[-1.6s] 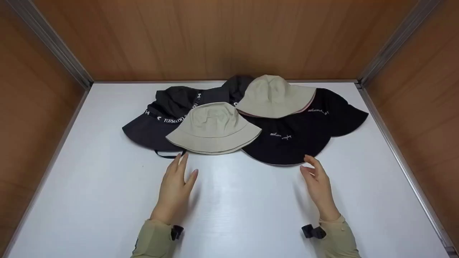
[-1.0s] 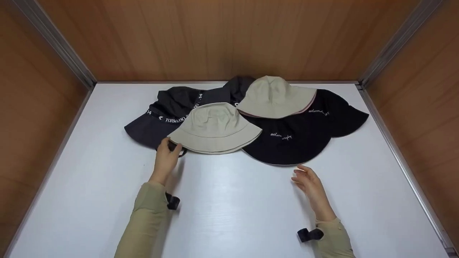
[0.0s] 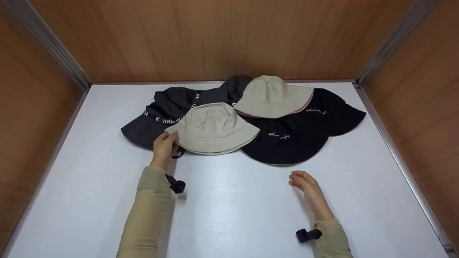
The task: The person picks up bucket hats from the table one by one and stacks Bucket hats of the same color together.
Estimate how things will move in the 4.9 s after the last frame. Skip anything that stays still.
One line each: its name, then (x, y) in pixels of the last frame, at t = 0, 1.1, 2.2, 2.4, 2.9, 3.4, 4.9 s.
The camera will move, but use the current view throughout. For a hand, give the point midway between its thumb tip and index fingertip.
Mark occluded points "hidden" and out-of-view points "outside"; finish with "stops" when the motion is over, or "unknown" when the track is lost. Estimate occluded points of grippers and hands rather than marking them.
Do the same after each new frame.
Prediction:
plain beige bucket hat: (213, 129) (209, 120) (223, 151) (223, 156) (228, 157) (237, 167) (206, 184)
left hand: (174, 133) (184, 128) (202, 157) (197, 161) (169, 155) (198, 157) (176, 177)
right hand: (290, 175) (288, 172) (255, 160) (255, 163) (263, 159) (263, 165) (237, 182)

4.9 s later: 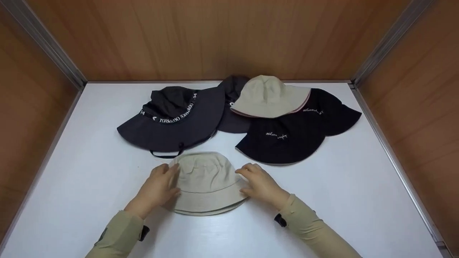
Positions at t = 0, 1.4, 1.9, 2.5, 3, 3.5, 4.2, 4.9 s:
plain beige bucket hat: (205, 183) (189, 178) (183, 173) stops
beige bucket hat with pink lining: (269, 98) (269, 98) (269, 98) (269, 98) (269, 98) (272, 95) (270, 94) (261, 85)
left hand: (174, 177) (173, 182) (209, 142) (227, 109) (228, 104) (249, 106) (249, 106) (252, 90)
right hand: (235, 182) (236, 179) (278, 190) stops

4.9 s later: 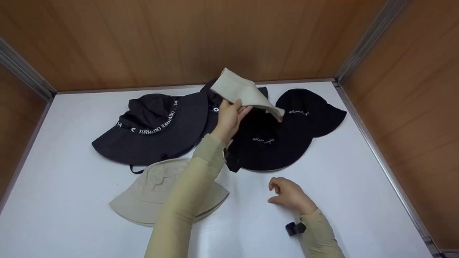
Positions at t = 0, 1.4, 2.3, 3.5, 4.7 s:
beige bucket hat with pink lining: (244, 93) (228, 168) (235, 176) (170, 194) (165, 196)
left hand: (235, 96) (194, 173) (195, 162) (127, 186) (120, 188)
right hand: (266, 196) (266, 170) (275, 179) (218, 178) (209, 189)

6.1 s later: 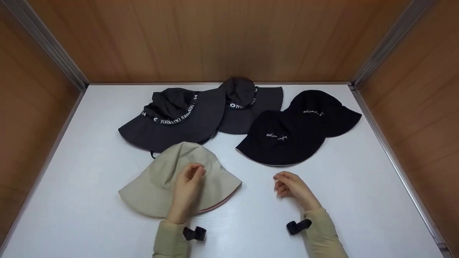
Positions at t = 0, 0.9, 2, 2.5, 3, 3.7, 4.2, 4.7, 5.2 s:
black bucket hat with script embroidery: (281, 139) (281, 139) (281, 139) (282, 140) (280, 139) (299, 155) (292, 164) (283, 168) (276, 182)
left hand: (199, 168) (223, 167) (225, 167) (224, 168) (224, 168) (239, 159) (258, 169) (258, 170) (263, 187)
right hand: (270, 179) (275, 173) (307, 146) (310, 139) (307, 140) (321, 143) (319, 150) (310, 163) (299, 161)

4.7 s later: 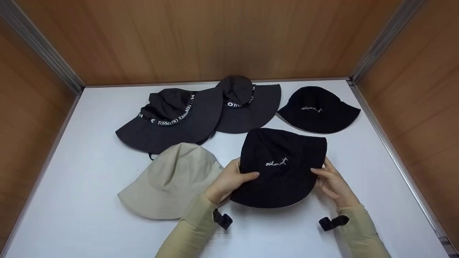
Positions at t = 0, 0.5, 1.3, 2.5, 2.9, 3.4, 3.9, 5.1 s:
black bucket hat with script embroidery: (278, 168) (270, 183) (282, 175) (293, 172) stops
left hand: (256, 169) (262, 186) (260, 171) (260, 166) (260, 167) (261, 167) (260, 165) (228, 179)
right hand: (310, 160) (298, 158) (304, 155) (311, 151) (311, 151) (306, 157) (308, 161) (335, 130)

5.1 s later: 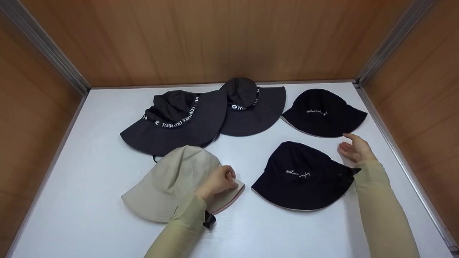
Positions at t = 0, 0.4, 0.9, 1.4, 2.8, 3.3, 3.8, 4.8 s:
black bucket hat with script embroidery: (323, 113) (323, 113) (322, 111) (322, 110) hidden (318, 119) (289, 149) (267, 160)
left hand: (232, 183) (231, 183) (232, 183) (232, 183) (234, 181) (244, 160) (260, 142) (260, 151)
right hand: (341, 134) (336, 134) (331, 132) (326, 125) unknown

